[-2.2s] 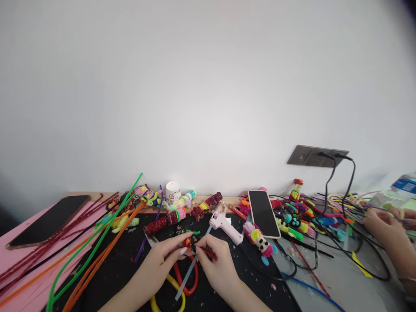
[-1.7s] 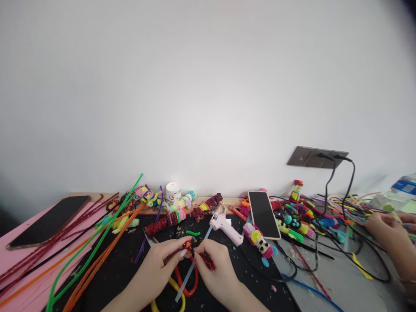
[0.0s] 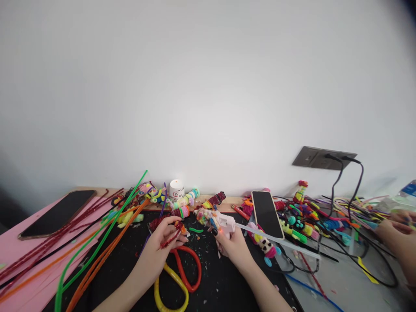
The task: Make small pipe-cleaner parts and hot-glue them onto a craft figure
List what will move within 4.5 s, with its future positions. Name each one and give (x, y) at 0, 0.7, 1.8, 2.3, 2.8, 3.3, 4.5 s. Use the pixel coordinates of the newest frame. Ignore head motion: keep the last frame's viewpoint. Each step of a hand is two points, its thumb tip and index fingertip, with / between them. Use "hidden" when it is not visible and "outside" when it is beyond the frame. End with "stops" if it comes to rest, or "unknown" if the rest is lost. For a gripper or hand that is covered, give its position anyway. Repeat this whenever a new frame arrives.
small red and orange pipe-cleaner figure: (181, 230) (180, 230) (180, 230) (180, 230) (195, 249) (196, 248) (194, 251)
pale pink hot glue gun: (221, 222) (213, 230) (219, 225) (221, 219) (224, 221) stops
left hand: (182, 230)/(182, 221) (180, 231)/(182, 222) (178, 230)/(181, 222) (177, 230)/(180, 222) (191, 251)/(203, 242) (194, 249)/(200, 242) (190, 250)/(197, 234)
right hand: (213, 230)/(212, 226) (208, 239)/(209, 239) (216, 231)/(214, 232) (223, 229)/(226, 208) (199, 258)/(200, 259) (204, 253)/(202, 252) (202, 260)/(200, 265)

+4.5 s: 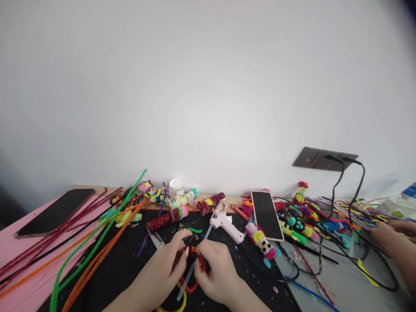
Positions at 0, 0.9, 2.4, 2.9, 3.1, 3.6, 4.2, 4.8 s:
small red and orange pipe-cleaner figure: (192, 251) (194, 248) (188, 247) (185, 245) (186, 245) (186, 249) (189, 250) (191, 249)
left hand: (188, 250)/(196, 235) (192, 256)/(200, 242) (185, 233)/(185, 226) (183, 229)/(181, 226) (182, 230)/(181, 226) (181, 238)/(180, 228) (183, 243)/(187, 232) (186, 249)/(193, 238)
right hand: (200, 261)/(198, 266) (196, 244)/(196, 250) (197, 245)/(203, 254) (189, 260)/(190, 273) (189, 263)/(189, 277) (186, 275)/(185, 284) (193, 273)/(193, 280) (201, 251)/(200, 262)

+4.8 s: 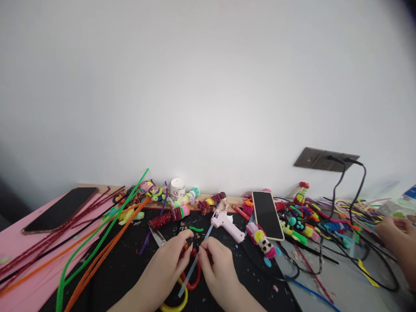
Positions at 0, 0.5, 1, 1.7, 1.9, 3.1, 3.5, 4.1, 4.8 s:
small red and orange pipe-cleaner figure: (192, 247) (196, 249) (195, 245) (196, 241) (195, 240) (194, 239) (192, 238) (188, 233) (185, 231)
pale pink hot glue gun: (225, 221) (225, 221) (225, 221) (225, 221) (225, 221) (225, 221) (225, 221) (223, 218) (228, 211)
left hand: (188, 247)/(195, 236) (193, 255)/(202, 247) (190, 248)/(196, 243) (191, 245)/(198, 235) (190, 246)/(197, 232) (190, 242)/(190, 222) (188, 240)/(188, 219) (186, 233)/(183, 213) (184, 230)/(180, 210)
right hand: (203, 249)/(201, 260) (205, 240)/(206, 253) (206, 240)/(206, 252) (207, 237)/(208, 252) (207, 237)/(207, 252) (205, 239)/(206, 254) (201, 249)/(203, 264) (225, 230)/(225, 212) (226, 219)/(228, 208)

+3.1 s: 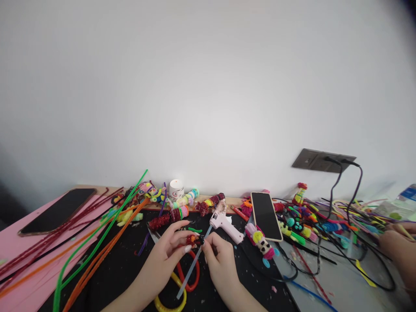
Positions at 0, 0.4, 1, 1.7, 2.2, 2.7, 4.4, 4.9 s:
small red and orange pipe-cleaner figure: (193, 240) (190, 239) (186, 234) (184, 232) (178, 226) (179, 227) (178, 226) (182, 229)
pale pink hot glue gun: (223, 222) (223, 222) (222, 219) (227, 212) (213, 231) (213, 230) (219, 222) (219, 222)
left hand: (188, 243)/(189, 223) (187, 241)/(187, 220) (185, 234)/(182, 214) (183, 231)/(179, 210) (181, 225)/(175, 207) (181, 225)/(176, 207) (177, 223)/(172, 206) (181, 228)/(176, 209)
right hand: (204, 240)/(204, 255) (199, 250)/(201, 265) (224, 231)/(224, 213) (225, 220)/(226, 208) (205, 239)/(203, 232) (205, 240)/(203, 234) (218, 227)/(214, 220) (219, 234)/(220, 214)

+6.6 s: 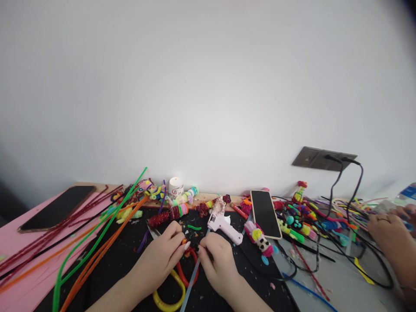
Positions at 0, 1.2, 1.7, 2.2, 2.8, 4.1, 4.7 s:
left hand: (185, 242)/(184, 254) (182, 230)/(178, 248) (182, 233)/(176, 252) (185, 239)/(178, 256) (187, 244)/(179, 259) (188, 233)/(183, 251) (184, 232)/(178, 252)
right hand: (203, 245)/(200, 256) (193, 256)/(191, 264) (184, 267)/(185, 275) (182, 270)/(187, 279) (196, 250)/(200, 264) (195, 250)/(191, 262) (200, 243)/(194, 245)

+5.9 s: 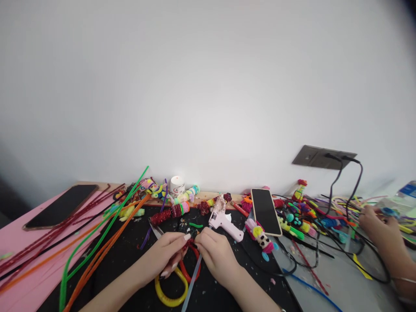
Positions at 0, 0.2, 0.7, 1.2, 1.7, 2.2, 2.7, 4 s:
small red and orange pipe-cleaner figure: (190, 244) (194, 242) (194, 241) (196, 243) (194, 254) (195, 244) stops
left hand: (191, 233)/(183, 254) (192, 238)/(183, 255) (191, 235)/(192, 254) (195, 247)/(195, 261) (197, 259)/(191, 271) (192, 241)/(192, 255) (193, 246)/(192, 258) (192, 248)/(198, 245)
right hand: (199, 242)/(194, 249) (203, 239)/(197, 248) (202, 242)/(197, 253) (203, 243)/(202, 254) (198, 245)/(206, 257) (203, 246)/(196, 236) (199, 247)/(194, 242) (197, 240)/(204, 252)

